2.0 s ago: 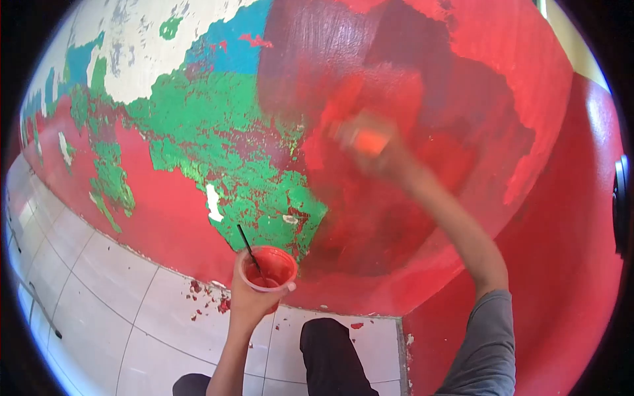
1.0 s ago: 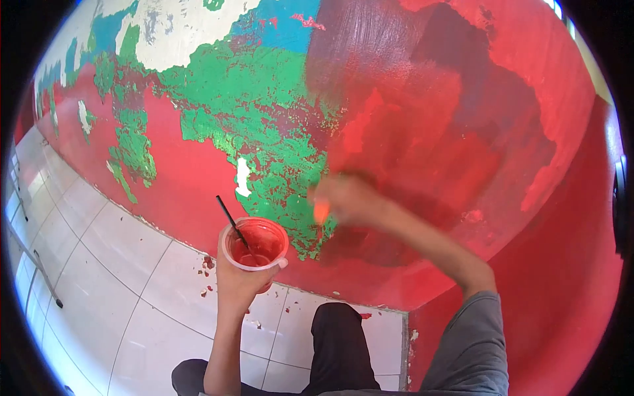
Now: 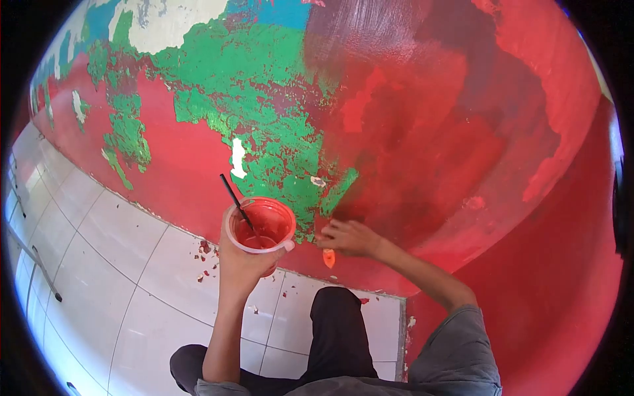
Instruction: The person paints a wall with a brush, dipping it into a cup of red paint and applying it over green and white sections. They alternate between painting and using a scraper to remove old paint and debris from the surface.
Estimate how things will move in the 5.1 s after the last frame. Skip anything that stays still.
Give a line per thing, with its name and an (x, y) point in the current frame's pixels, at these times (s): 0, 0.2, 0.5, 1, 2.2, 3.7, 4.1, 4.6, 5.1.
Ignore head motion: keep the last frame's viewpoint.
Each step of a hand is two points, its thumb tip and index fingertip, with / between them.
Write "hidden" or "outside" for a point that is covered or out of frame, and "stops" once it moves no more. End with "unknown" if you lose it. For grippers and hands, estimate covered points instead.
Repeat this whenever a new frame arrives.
plastic cup of red paint with black stirrer: (261, 227) (263, 226) (266, 226) (267, 223) (252, 229) (300, 230) (306, 235) (304, 241) (273, 280)
orange-handled paintbrush: (327, 242) (387, 137) (328, 213) (391, 48) (479, 46) (423, 212) (540, 87) (399, 262) (373, 283)
left hand: (293, 243)/(251, 203) (295, 245)/(254, 205) (297, 244)/(257, 203) (294, 242)/(259, 199) (285, 247)/(245, 203) (325, 250)/(295, 206) (328, 254)/(302, 215) (331, 261)/(295, 219) (291, 294)/(266, 262)
right hand: (331, 246)/(321, 242) (377, 142)/(373, 136) (332, 219)/(325, 215) (392, 50)/(384, 36) (461, 47)/(459, 47) (426, 210)/(422, 204) (520, 92)/(518, 91) (392, 267)/(396, 262) (369, 285)/(369, 281)

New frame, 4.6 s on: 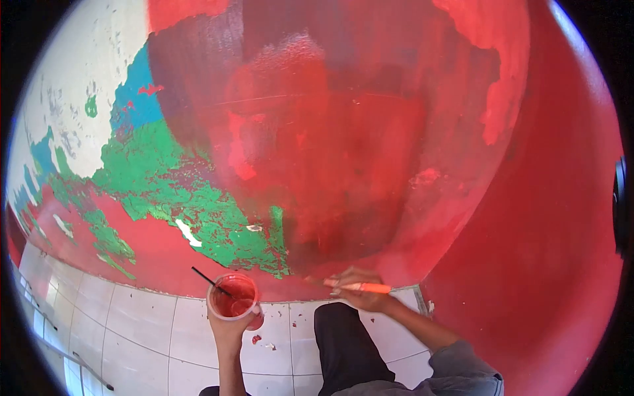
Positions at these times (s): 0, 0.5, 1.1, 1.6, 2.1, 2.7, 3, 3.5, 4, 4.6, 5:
plastic cup of red paint with black stirrer: (234, 297) (248, 327) (259, 331) (262, 332) (255, 335) (262, 340) (266, 342) (268, 340) (264, 332) (265, 325) (264, 324)
orange-handled paintbrush: (342, 284) (340, 303) (314, 307) (308, 308) (256, 328) (263, 334) (263, 338) (262, 335) (284, 311) (293, 313) (281, 312)
left hand: (261, 308)/(224, 280) (268, 334)/(238, 313) (280, 340)/(248, 316) (283, 340)/(250, 317) (278, 342)/(245, 319) (284, 349)/(250, 321) (288, 352)/(253, 325) (291, 350)/(254, 323) (286, 338)/(254, 317) (287, 331)/(252, 311) (286, 331)/(250, 310)
right hand: (337, 290)/(335, 287) (335, 306)/(336, 302) (316, 308)/(319, 296) (310, 309)/(311, 297) (256, 336)/(251, 328) (263, 343)/(258, 336) (263, 346)/(264, 338) (267, 346)/(263, 338) (285, 309)/(284, 299) (296, 323)/(299, 311) (285, 323)/(288, 314)

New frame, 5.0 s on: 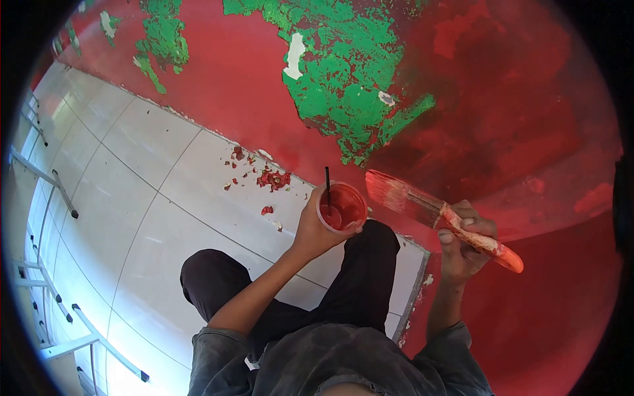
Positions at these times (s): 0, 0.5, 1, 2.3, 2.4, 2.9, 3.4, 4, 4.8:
orange-handled paintbrush: (446, 217) (438, 208) (453, 203) (462, 211) (463, 210) (519, 212) (417, 218) (421, 215) (396, 195)
left hand: (362, 229)/(334, 183) (356, 227)/(330, 180) (351, 224)/(323, 176) (354, 230)/(327, 179) (355, 230)/(328, 179) (354, 231)/(327, 180) (354, 233)/(327, 181) (358, 233)/(332, 183) (365, 226)/(337, 177)
right hand: (435, 232)/(462, 226) (430, 225)/(457, 215) (443, 222)/(477, 211) (454, 232)/(490, 218) (453, 236)/(487, 220) (525, 246)/(552, 235) (410, 233)/(436, 226) (423, 226)/(443, 215) (410, 196)/(407, 191)

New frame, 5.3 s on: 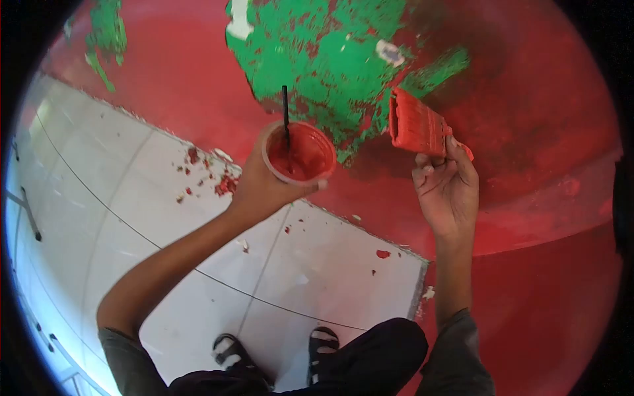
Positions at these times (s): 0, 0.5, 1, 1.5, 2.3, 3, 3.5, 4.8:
plastic cup of red paint with black stirrer: (299, 154) (288, 220) (251, 235) (256, 241) (250, 251) (255, 267) hidden (266, 281)
orange-handled paintbrush: (434, 134) (400, 181) (330, 197) (381, 155) (301, 204) (350, 189) (337, 213) (396, 203)
left hand: (326, 185)/(296, 124) (309, 248)/(284, 193) (271, 259)/(244, 209) (275, 267)/(250, 217) (270, 278)/(245, 227) (276, 295)/(252, 241) unknown
right hand: (451, 141)/(448, 133) (411, 186)/(415, 177) (333, 203)/(321, 200) (374, 143)/(365, 138) (309, 203)/(299, 201) (347, 191)/(342, 189) (338, 217)/(330, 211) (387, 204)/(383, 195)

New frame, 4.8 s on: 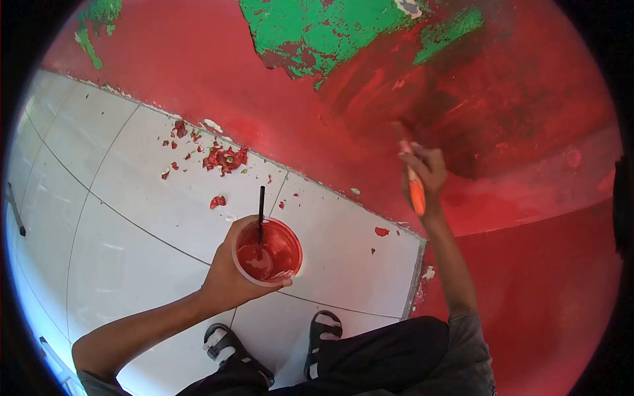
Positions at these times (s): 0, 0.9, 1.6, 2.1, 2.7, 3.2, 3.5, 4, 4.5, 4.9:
plastic cup of red paint with black stirrer: (267, 251) (277, 250) (269, 251) (256, 246) (242, 225) (251, 235) (247, 235) (241, 237) (228, 223) (245, 213)
orange-handled paintbrush: (409, 163) (349, 192) (334, 160) (505, 24) outside (427, 26) (441, 19) hidden (301, 154) hidden
left hand: (289, 291)/(263, 219) (298, 287)/(274, 220) (293, 288)/(265, 218) (282, 284)/(251, 215) (276, 262)/(233, 192) (285, 273)/(241, 200) unknown
right hand: (398, 166)/(396, 154) (351, 198)/(342, 193) (336, 164)/(324, 158) (471, 19)/outside outside (410, 31)/(411, 26) (439, 19)/outside unknown

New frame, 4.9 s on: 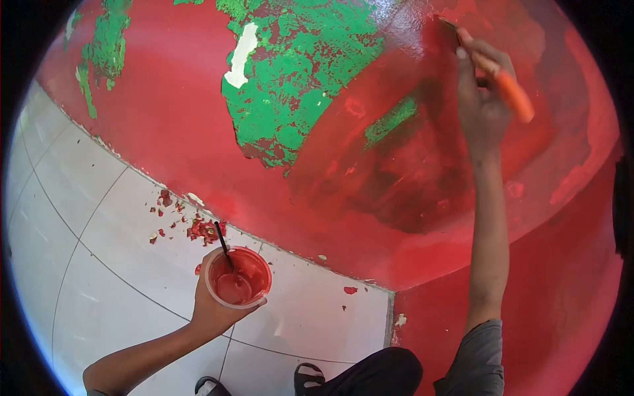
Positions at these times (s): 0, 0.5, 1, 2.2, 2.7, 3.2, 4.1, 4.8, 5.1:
plastic cup of red paint with black stirrer: (238, 277) (242, 285) (245, 289) (256, 285) (255, 282) (256, 286) (261, 283) (267, 286) (262, 288)
orange-handled paintbrush: (481, 62) (417, 75) (317, 205) (314, 206) (505, 117) (460, 145) (470, 169) (484, 170) (361, 241)
left hand: (265, 303)/(228, 251) (270, 314)/(233, 258) (272, 316)/(235, 261) (283, 312)/(246, 257) (280, 309)/(244, 255) (281, 312)/(245, 259) (285, 308)/(252, 255) (289, 313)/(259, 259) (286, 314)/(253, 261)
right hand: (451, 60)/(454, 49) (400, 83)/(396, 74) (323, 205)/(311, 200) (317, 212)/(308, 207) (474, 115)/(478, 110) (440, 143)/(438, 140) (448, 164)/(454, 155) (465, 166)/(466, 164) (360, 248)/(352, 244)

